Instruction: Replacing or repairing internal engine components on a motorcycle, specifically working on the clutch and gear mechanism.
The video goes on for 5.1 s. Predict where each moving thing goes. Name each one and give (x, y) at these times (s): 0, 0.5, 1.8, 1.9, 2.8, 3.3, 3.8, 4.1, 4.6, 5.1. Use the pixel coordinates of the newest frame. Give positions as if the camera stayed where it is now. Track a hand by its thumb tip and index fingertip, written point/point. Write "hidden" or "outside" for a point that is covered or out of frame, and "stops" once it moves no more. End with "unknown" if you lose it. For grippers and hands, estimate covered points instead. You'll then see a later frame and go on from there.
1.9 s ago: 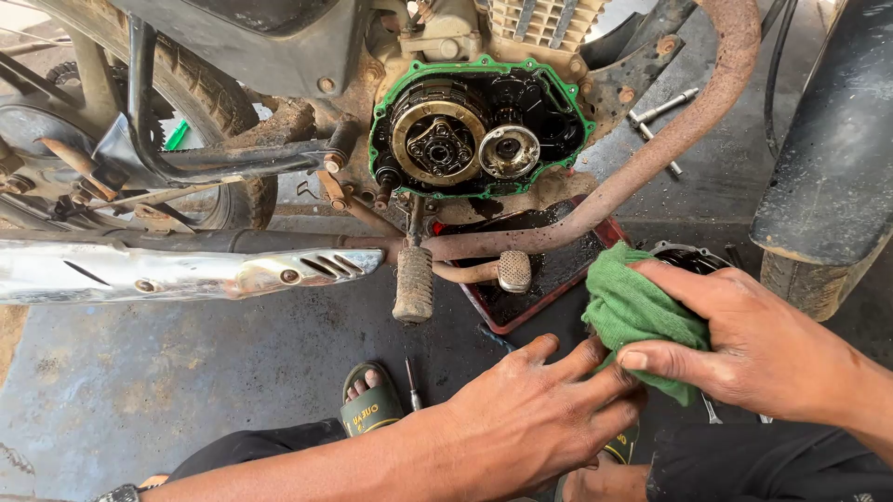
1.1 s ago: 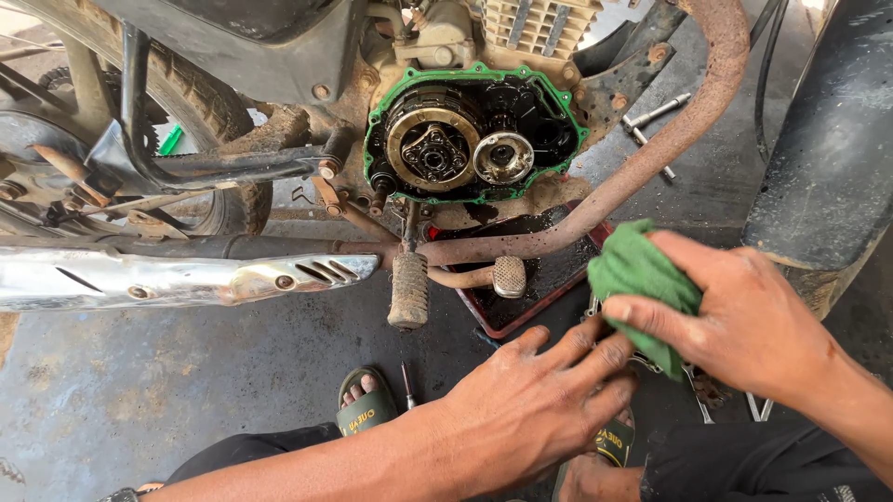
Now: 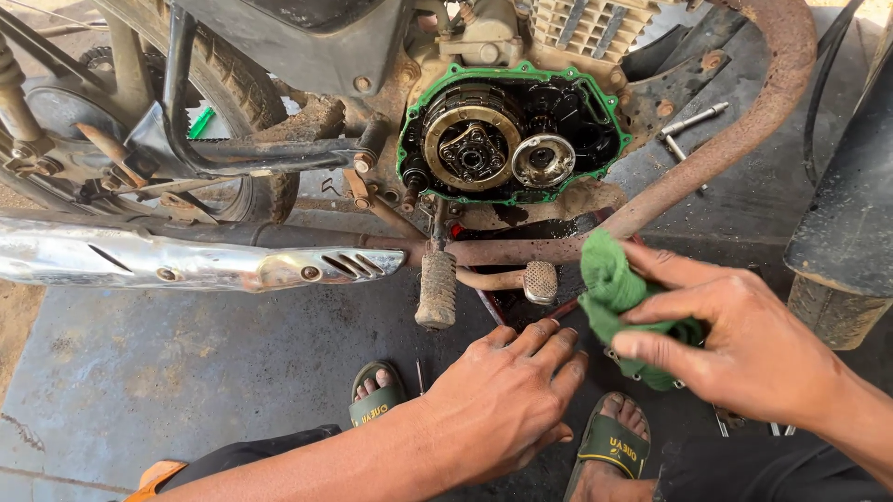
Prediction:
green cloth rag: (628, 304) (678, 329) (621, 306) (619, 314) (612, 302) (615, 308) (607, 326) (608, 314) (602, 226) (572, 359)
left hand: (559, 443)/(577, 355) (562, 446)/(578, 357) (573, 419)/(561, 320) (579, 424)/(558, 327) (583, 405)/(553, 311) (589, 397)/(566, 247) (593, 399)/(606, 255) (595, 405)/(616, 270) (623, 395)/(631, 238) (588, 397)/(605, 295)
right hand: (626, 349)/(624, 314) (645, 318)/(691, 336) (616, 333)/(620, 304) (607, 341)/(612, 305) (604, 318)/(606, 257) (615, 309)/(603, 271) (593, 316)/(572, 301) (590, 314)/(570, 290) (617, 264)/(583, 218) (586, 372)/(585, 367)

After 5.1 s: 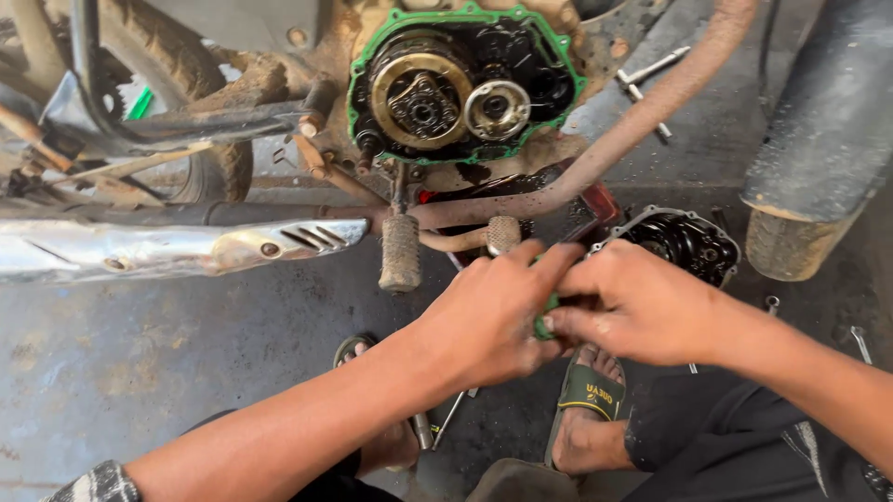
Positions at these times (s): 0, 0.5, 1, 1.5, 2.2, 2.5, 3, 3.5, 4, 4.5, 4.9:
green cloth rag: (546, 315) (511, 403) (625, 333) (655, 334) (500, 324) (481, 361) (484, 384) (504, 386) (490, 354) (497, 368) (503, 380)
long silver ring spanner: (746, 367) (746, 367) (746, 367) (746, 367) (746, 367) (746, 367) (732, 361) (753, 355) (803, 338) outside outside
left hand: (561, 350)/(575, 248) (600, 371)/(608, 310) (772, 398)/(754, 315) (841, 414)/(847, 366) (637, 378)/(629, 339) (565, 407)/(552, 360) (513, 425)/(506, 379) (513, 431)/(514, 385) (542, 429)/(553, 378) (549, 437)/(557, 386) (554, 293)/(541, 257)
right hand: (560, 327)/(561, 324) (572, 429)/(532, 278) outside/(890, 238) unknown

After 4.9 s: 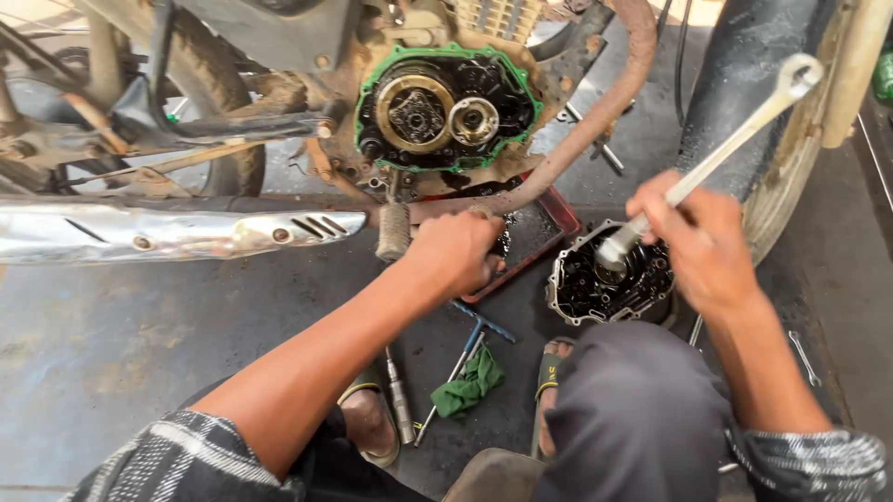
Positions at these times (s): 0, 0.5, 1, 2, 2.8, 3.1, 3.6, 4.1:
long silver ring spanner: (709, 163) (534, 73) (500, 72) (463, 17) (498, 21) (503, 46) (427, 11) (457, 7)
left hand: (502, 266)/(492, 239) (385, 122)/(364, 101) (408, 104)/(389, 52) (413, 96)/(384, 57) (421, 95)/(388, 53) (421, 96)/(388, 55) (418, 94)/(381, 48) (418, 112)/(385, 48)
right hand: (652, 198)/(633, 215) (488, 87)/(473, 83) (470, 98)/(462, 96) (443, 36)/(454, 12) (466, 43)/(475, 36) (475, 62)/(486, 54) (407, 31)/(409, 9) (431, 19)/(441, 21)

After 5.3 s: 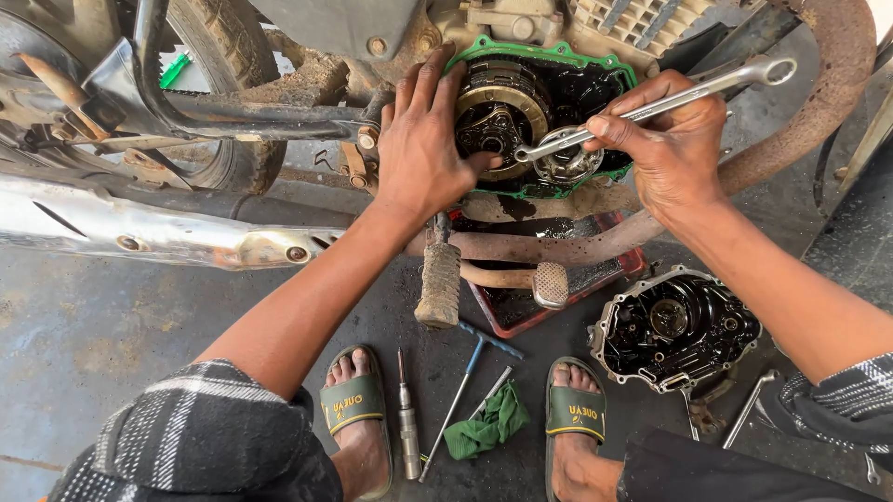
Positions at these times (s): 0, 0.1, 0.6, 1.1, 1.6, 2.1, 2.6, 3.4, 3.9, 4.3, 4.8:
long silver ring spanner: (653, 109) (652, 112) (641, 114) (594, 79) (511, 45) (569, 62) (587, 114) (586, 107) (754, 152) (753, 412) (725, 332)
left hand: (492, 162)/(457, 61) (502, 159)/(458, 62) (499, 170)/(454, 65) (506, 162)/(449, 65) (504, 166)/(448, 59) (457, 162)/(455, 71) (464, 151)/(451, 69) (467, 156)/(453, 74) (472, 161)/(471, 121) (480, 166)/(465, 120) (475, 166)/(461, 119)
right hand: (597, 117)/(619, 115) (594, 118)/(612, 116) (584, 127)/(609, 125) (550, 101)/(576, 96) (492, 82)/(505, 69) (529, 70)/(540, 77) (552, 110)/(565, 109) (619, 81)/(621, 85) (822, 204)/(823, 211) (739, 430)/(763, 422) (710, 336)/(723, 319)

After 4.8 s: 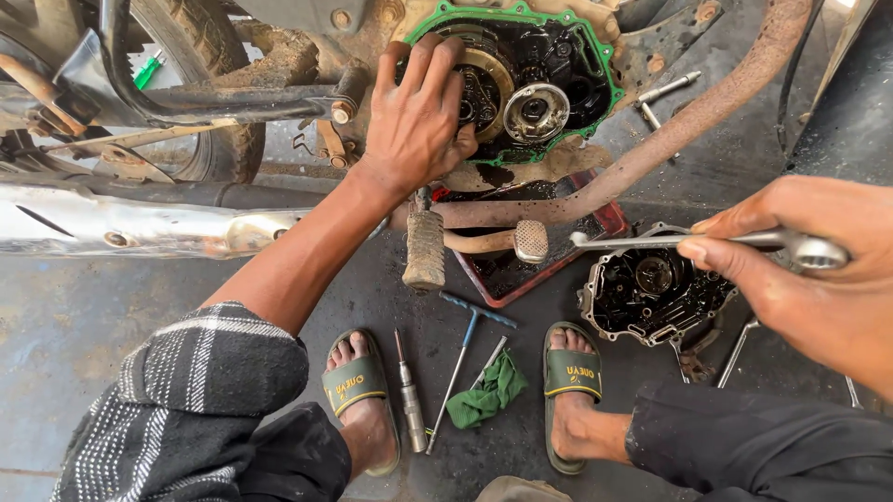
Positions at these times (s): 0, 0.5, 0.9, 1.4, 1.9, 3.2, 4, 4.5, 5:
long silver ring spanner: (705, 243) (698, 242) (705, 236) (810, 228) (841, 218) (693, 136) (535, 64) (516, 53) (432, 14)
small round clutch bearing: hidden hidden (491, 143) (599, 306) (649, 332) hidden hidden hidden hidden
left hand: (462, 127)/(444, 80) (464, 128)/(446, 81) (480, 163)/(465, 124) (574, 325)/(591, 285) (629, 347)/(641, 311) (558, 209)/(535, 202) (422, 111)/(415, 106) stops
right hand: (692, 247)/(703, 232) (688, 243)/(699, 223) (695, 240)/(707, 217) (802, 219)/(818, 204) (839, 207)/(862, 203) (705, 122)/(715, 115) (564, 38)/(568, 36) (551, 19)/(552, 12) outside

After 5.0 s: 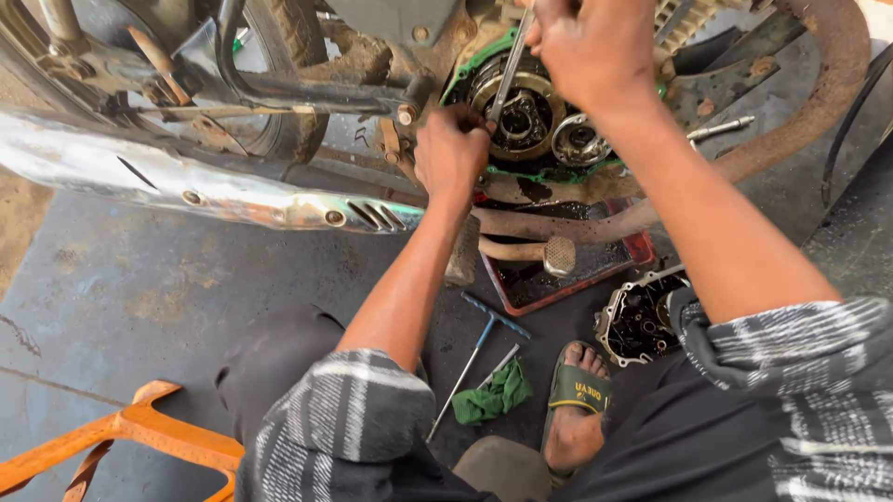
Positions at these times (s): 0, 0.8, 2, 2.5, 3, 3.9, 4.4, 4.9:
long silver ring spanner: (520, 39) (627, 182) (617, 148) (626, 133) (622, 179) (601, 183) (589, 214) (570, 201)
left hand: (487, 124)/(481, 121) (516, 128)/(510, 122) (521, 110)/(511, 102) (519, 111)/(511, 100) (537, 144)/(528, 140) (530, 143)/(524, 137) (510, 149)/(501, 146) (506, 148)/(487, 146)
right hand: outside (660, 211)/(633, 182) (588, 147)/(589, 148) (591, 127)/(585, 120) (595, 171)/(589, 164) (593, 172)/(579, 168) (562, 192)/(560, 183) (542, 188)/(543, 182)

